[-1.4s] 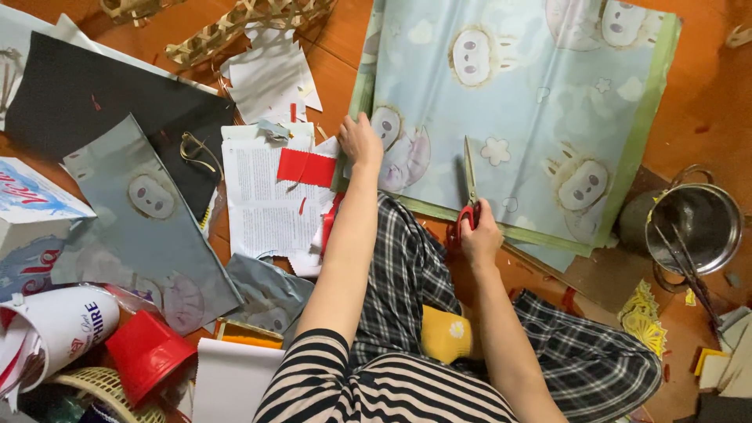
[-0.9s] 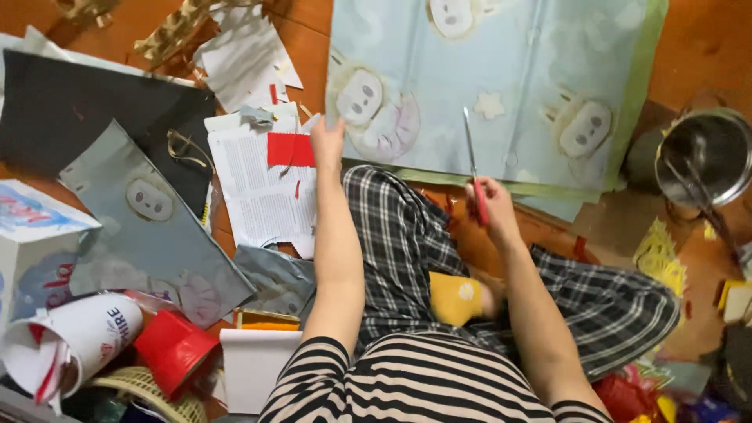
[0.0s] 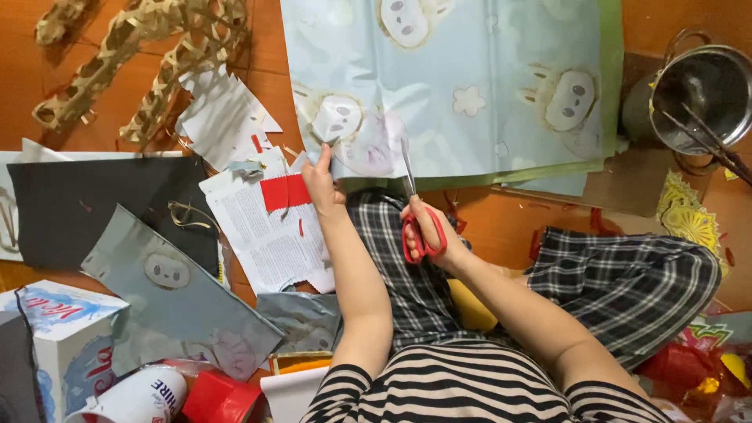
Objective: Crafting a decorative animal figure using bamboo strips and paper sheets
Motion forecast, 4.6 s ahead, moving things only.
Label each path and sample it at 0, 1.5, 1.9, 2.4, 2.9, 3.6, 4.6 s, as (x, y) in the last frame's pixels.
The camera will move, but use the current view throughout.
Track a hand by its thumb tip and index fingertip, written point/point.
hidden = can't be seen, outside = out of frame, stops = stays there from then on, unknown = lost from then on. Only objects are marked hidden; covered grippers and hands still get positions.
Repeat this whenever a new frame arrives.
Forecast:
red-handled scissors: (415, 206) (395, 86) (394, 60) (392, 27) (390, 15) (528, 143) (494, 223)
large blue cartoon-print paper sheet: (447, 82) (486, 60) stops
blue cartoon-print paper strip: hidden (338, 58) (339, 59) (340, 59) (342, 83) (396, 80) (474, 152)
left hand: (325, 140)/(323, 144) (320, 143)/(314, 144) (324, 145)/(319, 144) (326, 150)/(321, 145) (332, 169)/(329, 164) (451, 164)/(444, 149) (465, 171)/(454, 173)
right hand: (417, 194)/(403, 214) (387, 79)/(379, 106) (385, 47)/(385, 87) (377, 13)/(386, 44) (376, 3)/(387, 37) (517, 136)/(511, 147) (482, 221)/(473, 225)

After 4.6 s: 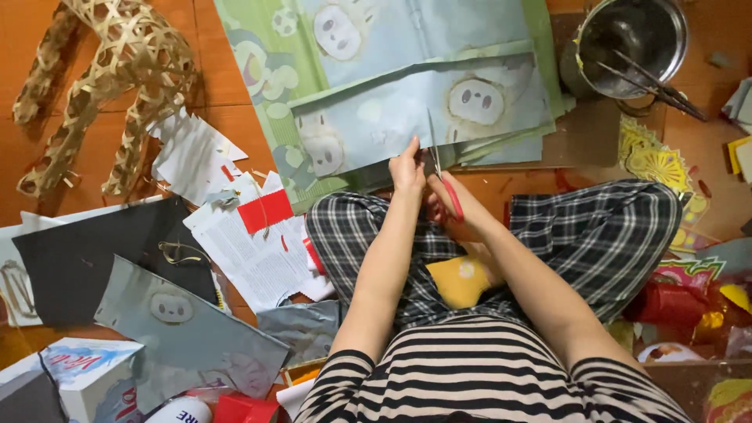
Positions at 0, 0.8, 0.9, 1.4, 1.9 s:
red-handled scissors: (442, 176) (430, 156) (427, 150) (415, 146) (408, 118)
blue cartoon-print paper strip: (421, 115) (419, 123) (415, 120) (394, 113) (400, 117)
left hand: (415, 135)/(407, 140) (416, 147)/(411, 160) (414, 146)/(409, 160) (394, 138)/(389, 148) (406, 140)/(397, 151)
right hand: (427, 176)/(425, 184) (417, 145)/(422, 165) (413, 139)/(419, 161) (405, 140)/(409, 156) (391, 116)/(404, 135)

